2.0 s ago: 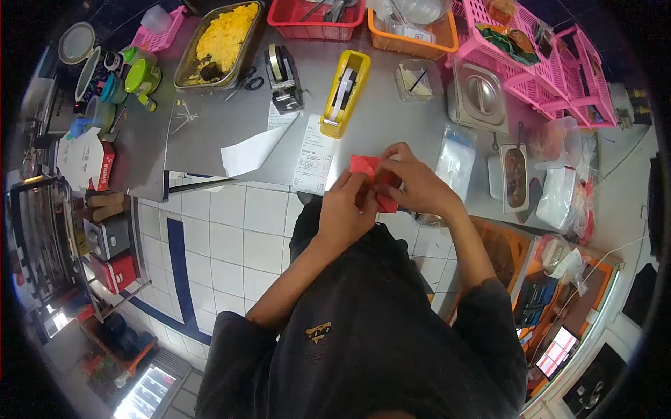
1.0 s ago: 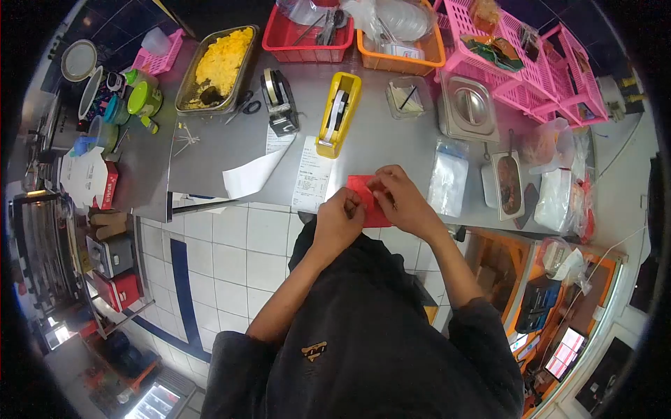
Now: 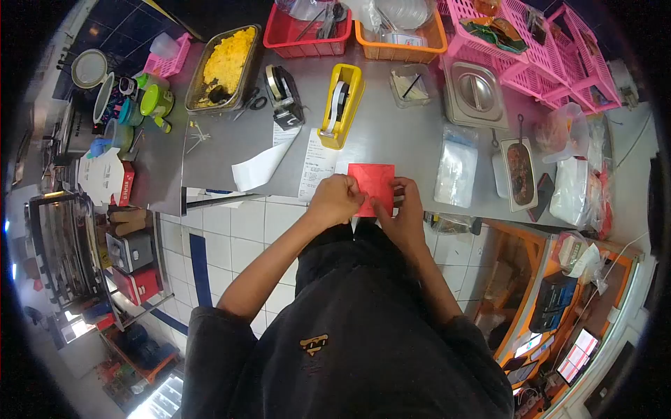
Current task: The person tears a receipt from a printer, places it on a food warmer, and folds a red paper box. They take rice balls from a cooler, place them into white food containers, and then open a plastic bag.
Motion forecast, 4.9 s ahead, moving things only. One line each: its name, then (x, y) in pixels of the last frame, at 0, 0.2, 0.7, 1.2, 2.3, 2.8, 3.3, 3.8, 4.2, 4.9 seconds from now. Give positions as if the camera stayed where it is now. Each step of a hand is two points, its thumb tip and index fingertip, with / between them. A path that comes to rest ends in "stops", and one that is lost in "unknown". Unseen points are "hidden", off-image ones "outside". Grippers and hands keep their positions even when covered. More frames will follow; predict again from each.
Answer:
red paper box: (371, 189) (370, 188) (381, 192) (377, 195) (277, 146) stops
strip of clear tape: hidden hidden hidden hidden hidden hidden (280, 106) (277, 146) (278, 151) (275, 142)
left hand: (365, 194)/(356, 198) (361, 192)/(346, 176) (376, 196)/(369, 158) (371, 218)/(374, 178) (271, 165)/(273, 134) (271, 156)/(274, 129) stops
right hand: (374, 197)/(389, 183) (377, 187)/(389, 170) (382, 184)/(392, 172) (390, 185)/(397, 189) (282, 106)/(294, 108) (285, 109)/(295, 110) (281, 105)/(286, 108) (276, 142)/(283, 142) (280, 154)/(284, 155) (289, 144)/(299, 147)

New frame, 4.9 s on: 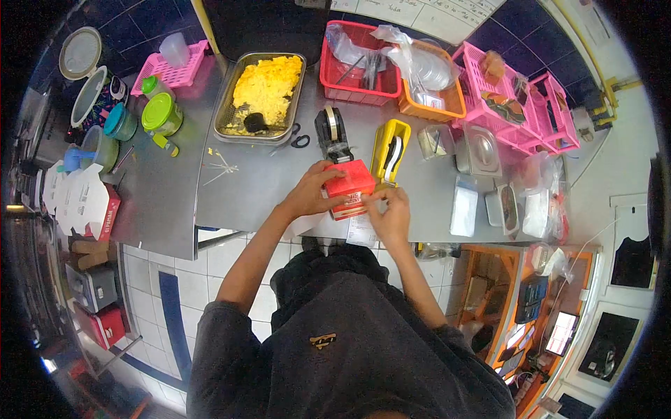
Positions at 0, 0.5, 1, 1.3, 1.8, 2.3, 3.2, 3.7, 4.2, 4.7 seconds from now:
red paper box: (350, 188) (351, 190) (357, 202) (363, 213) (365, 216) (362, 212) (394, 252) (399, 264) (400, 267) (402, 269)
strip of clear tape: (351, 189) (348, 178) (355, 192) (362, 202) (364, 205) hidden hidden hidden hidden hidden
strip of clear tape: hidden hidden hidden (346, 161) (341, 165) (340, 175) (385, 223) (395, 234) (399, 237) (402, 241)
left hand: (344, 200)/(343, 174) (343, 200)/(344, 174) (349, 214)/(348, 187) (357, 223)/(357, 198) (359, 224)/(359, 200) (359, 220)/(357, 196) (375, 277)/(391, 244) (378, 286)/(399, 256) (375, 288)/(397, 260) (378, 288)/(394, 260)
right hand: (369, 192)/(377, 195) (351, 159)/(352, 151) (349, 159)/(357, 162) (346, 157)/(352, 167) (343, 165)/(351, 169) (344, 167)/(348, 170) (387, 202)/(385, 205) (398, 216)/(396, 219) (402, 220)/(402, 224) (403, 223)/(404, 226)

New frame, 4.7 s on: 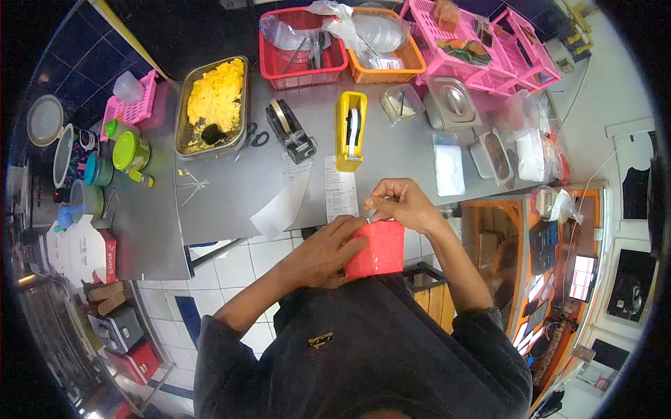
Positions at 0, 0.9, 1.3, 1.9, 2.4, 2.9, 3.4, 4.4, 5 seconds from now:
red paper box: (375, 248) (388, 253) (395, 222) (404, 207) (398, 193) (407, 185) stops
long paper receipt: (285, 203) (285, 203) (285, 203) (285, 203) (285, 203) (285, 203) (301, 185) (306, 199) (305, 193)
left hand: (356, 271)/(363, 240) (366, 270)/(384, 239) (385, 241)/(403, 199) (403, 223)/(409, 180) (404, 209)/(387, 165) (397, 222)/(390, 186) (302, 213)/(291, 205) (328, 252)/(326, 233) (329, 257)/(326, 246)
right hand: (368, 198)/(371, 201) (385, 222)/(380, 220) (420, 196)/(404, 186) (427, 186)/(421, 173) (419, 180)/(423, 164) (424, 173)/(426, 160) (326, 197)/(320, 184) (323, 204)/(313, 192) (320, 209)/(311, 193)

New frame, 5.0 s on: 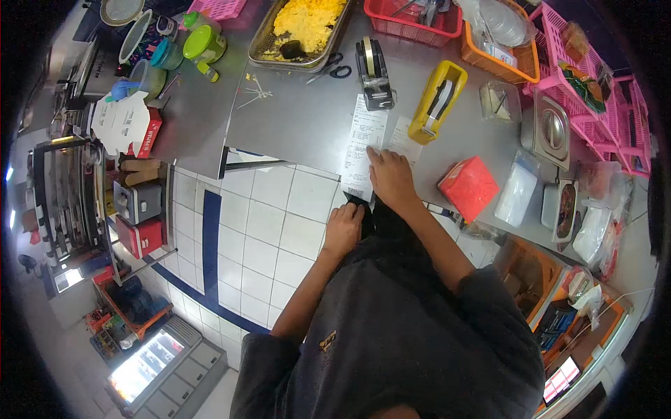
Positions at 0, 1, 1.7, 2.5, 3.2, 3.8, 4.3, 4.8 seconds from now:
left hand: (359, 218)/(361, 206) (336, 229)/(336, 229) stops
right hand: (372, 166)/(370, 146) (372, 171)/(372, 143) (372, 170)/(372, 140) (374, 169)/(371, 143) (372, 169)/(371, 147) (374, 171)/(371, 145) (370, 184)/(367, 163) (360, 193)/(363, 164)

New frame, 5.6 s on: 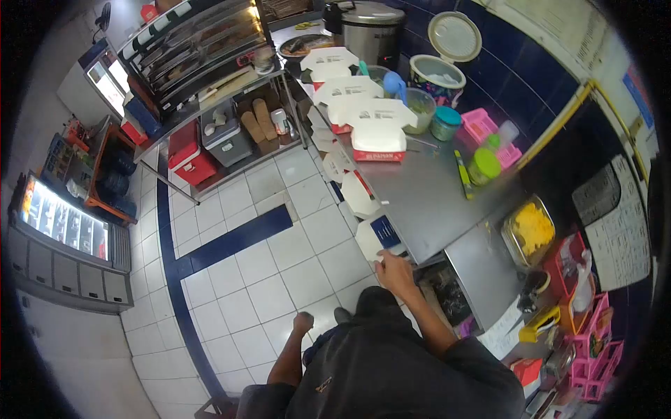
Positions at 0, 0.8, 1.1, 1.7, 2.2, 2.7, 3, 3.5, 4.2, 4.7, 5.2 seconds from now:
white and red food container: (379, 138) (372, 133) (366, 128) hidden hidden hidden hidden hidden (368, 131) stops
white and red food container: (329, 68) (329, 68) (329, 68) (329, 68) (329, 68) (329, 68) (329, 68) (329, 68) (329, 68) (333, 75) (326, 88)
large white and red food container: hidden hidden hidden hidden hidden (122, 100) (121, 107) (98, 96) (226, 78) (289, 69) (309, 72)
left hand: (313, 314)/(312, 317) (310, 142)/(310, 145) (336, 122)/(336, 122) (226, 111)/(228, 111) (120, 102)/(117, 106) (121, 108)/(123, 109) (119, 106)/(122, 106) (91, 103)/(85, 108) (209, 80)/(214, 80) (270, 67)/(274, 77) (293, 84)/(298, 82)
right hand: (377, 260)/(382, 253) (382, 150)/(398, 150) (381, 144)/(394, 144) (279, 57)/(282, 59) (176, 79)/(174, 77) (120, 106)/(117, 101) (124, 108)/(123, 100) (111, 109)/(115, 88) (242, 70)/(245, 73) (315, 84)/(317, 87) (306, 100)/(311, 96)

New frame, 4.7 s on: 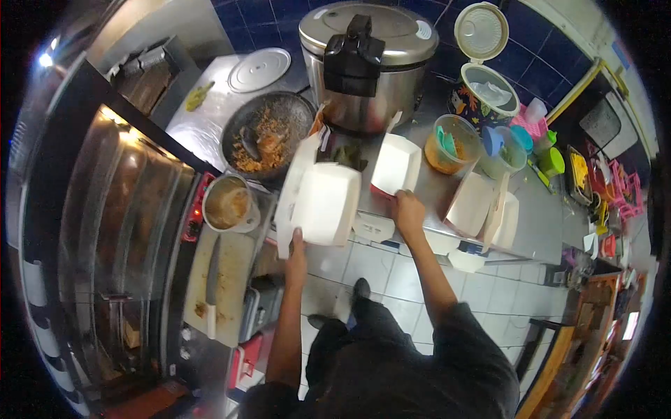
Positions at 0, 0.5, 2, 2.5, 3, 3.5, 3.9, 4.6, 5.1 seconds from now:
white and red food container: (395, 166) (421, 195) hidden hidden hidden hidden hidden hidden hidden
large white and red food container: (323, 202) (369, 188) hidden hidden hidden hidden hidden hidden hidden
red cooler lid: hidden hidden (216, 380) (207, 404) (214, 407) stops
wrapped white rice ball: hidden hidden hidden hidden hidden (217, 371) (217, 383) (218, 384) (221, 390)
left hand: (298, 228)/(299, 229) (359, 223)/(344, 207) (229, 380)/(218, 386) (221, 400)/(221, 412) (224, 392)/(219, 400) (225, 374)/(219, 377) (220, 382)/(215, 383) (220, 387)/(215, 382) (222, 395)/(216, 387)
right hand: (392, 199)/(397, 200) (413, 235)/(415, 224) (201, 354)/(195, 348) (223, 346)/(211, 345) (233, 339)/(225, 340) (216, 372)/(213, 366) (239, 350)/(234, 349) (211, 370)/(204, 366) (235, 359)/(230, 357)

